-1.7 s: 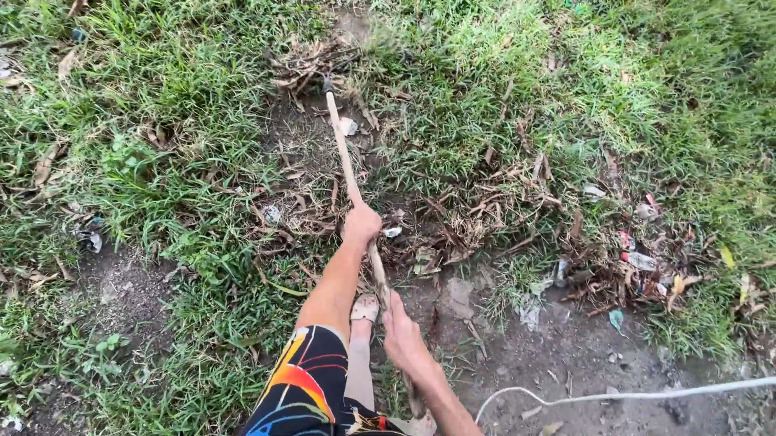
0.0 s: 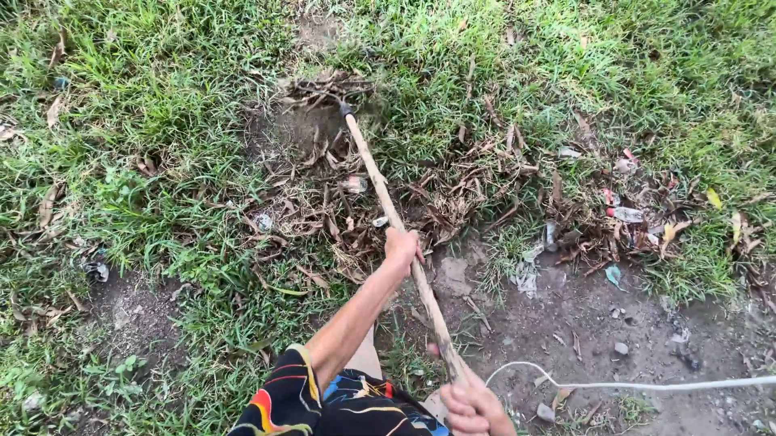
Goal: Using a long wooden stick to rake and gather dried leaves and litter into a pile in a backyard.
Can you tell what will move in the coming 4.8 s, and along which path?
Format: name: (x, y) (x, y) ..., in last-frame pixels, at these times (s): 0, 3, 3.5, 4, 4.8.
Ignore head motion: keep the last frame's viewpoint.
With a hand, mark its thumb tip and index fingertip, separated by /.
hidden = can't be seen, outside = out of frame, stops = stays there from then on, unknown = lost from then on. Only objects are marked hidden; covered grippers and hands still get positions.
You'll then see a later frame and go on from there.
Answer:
long wooden-handled rake: (404, 242) outside outside outside outside
small heap of dried leaves: (321, 218) outside (406, 410) (384, 362) (384, 362)
left hand: (412, 238)/(404, 235) outside outside outside outside/(315, 406)

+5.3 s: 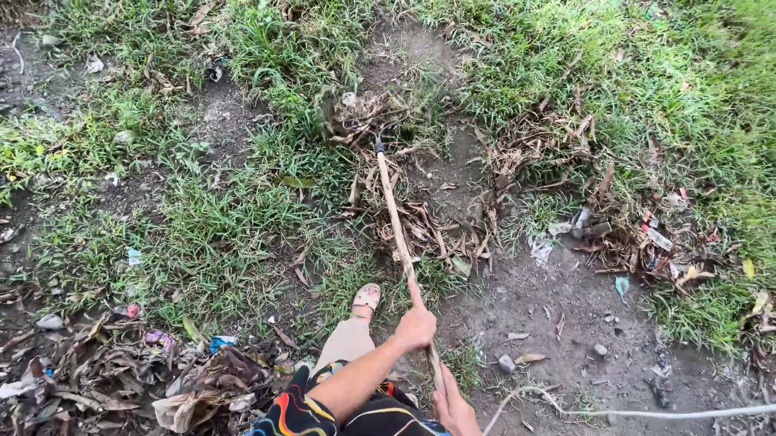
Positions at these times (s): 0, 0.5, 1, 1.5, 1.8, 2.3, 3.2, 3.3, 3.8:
long wooden-handled rake: (410, 272) (415, 284) (372, 164) (376, 199) (381, 205) (392, 251) (407, 327) (411, 338) (420, 373)
small heap of dried leaves: (410, 228) (410, 228) (410, 228) (410, 228) (410, 228) (410, 228) (399, 232) (396, 234) (403, 236)
left hand: (430, 318)/(404, 278) (432, 297)/(431, 293) (381, 156)/(366, 149) (391, 219)/(366, 184) (383, 196)/(360, 171) (393, 236)/(388, 235) (403, 309)/(381, 268) (410, 324)/(384, 278) (419, 335)/(407, 316)
right hand: (435, 387)/(442, 359) (442, 431)/(450, 396) (376, 239)/(387, 214) (394, 264)/(398, 248) (400, 261)/(379, 253) (420, 320)/(395, 306) (446, 414)/(444, 429) (454, 431)/outside outside

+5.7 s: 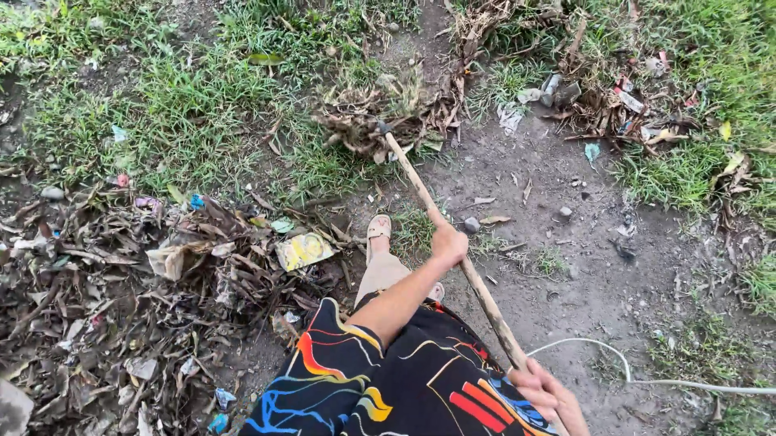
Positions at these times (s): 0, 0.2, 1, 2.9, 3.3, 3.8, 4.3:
long wooden-handled rake: (463, 260) (475, 280) (365, 118) (399, 103) (353, 64) (406, 154) (471, 273)
small heap of dried leaves: (382, 125) (370, 145) (365, 121) (365, 121) (365, 121) (365, 121) (379, 145)
left hand: (455, 240)/(427, 208) (481, 263)/(482, 264) (388, 128)/(381, 126) (414, 96)/(410, 106) (364, 65)/(364, 69) (422, 178)/(395, 149) (471, 255)/(446, 224)

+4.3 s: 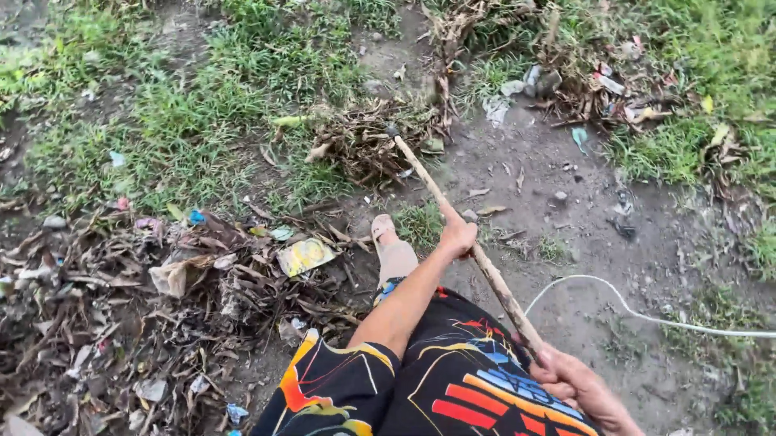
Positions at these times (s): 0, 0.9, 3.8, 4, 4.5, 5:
long wooden-handled rake: (469, 245) (585, 157) outside outside outside outside
left hand: (468, 230)/(440, 203) (579, 137)/(584, 135) (473, 78)/(463, 88) (502, 5)/(496, 17) (513, 3)/outside outside
right hand: (541, 354)/(514, 338) (617, 215)/(588, 193) outside outside outside outside

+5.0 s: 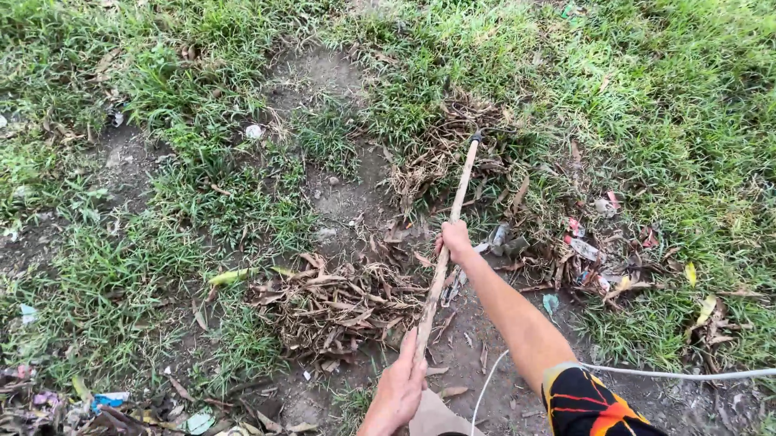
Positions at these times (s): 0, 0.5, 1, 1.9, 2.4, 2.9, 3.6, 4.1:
long wooden-handled rake: (444, 254) (420, 338) outside outside outside (500, 365) (575, 339) (609, 349)
left hand: (423, 363)/(413, 327) outside outside outside unknown
right hand: (444, 227)/(446, 226) (421, 322)/(432, 303) (410, 428)/(422, 414) (404, 400)/(399, 409) outside (498, 345)/(496, 346) (563, 353)/(557, 353) (584, 354)/(578, 335)

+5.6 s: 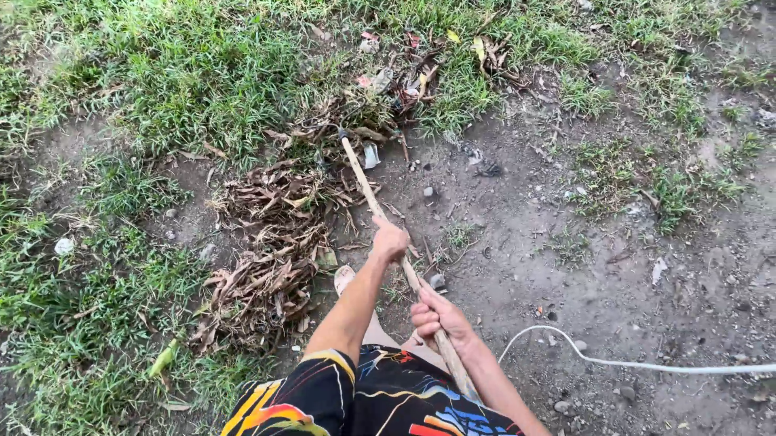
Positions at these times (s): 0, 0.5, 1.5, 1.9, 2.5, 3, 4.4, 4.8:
long wooden-handled rake: (398, 252) (445, 280) (495, 297) (507, 256) (513, 99) (482, 59) (537, 198) (560, 190)
left hand: (399, 233)/(369, 219) (460, 268)/(420, 254) (487, 271)/(479, 275) (509, 233)/(505, 236) (507, 75)/(504, 82) (483, 67)/(467, 50) (544, 201)/(548, 195) (573, 192)/(564, 184)
right hand: (420, 294)/(414, 277) (481, 343)/(479, 340) (563, 421)/(544, 396) (573, 399)/(556, 362) (536, 156)/(538, 149) (505, 58)/(500, 64) (595, 301)/(566, 293) (592, 306)/(567, 293)

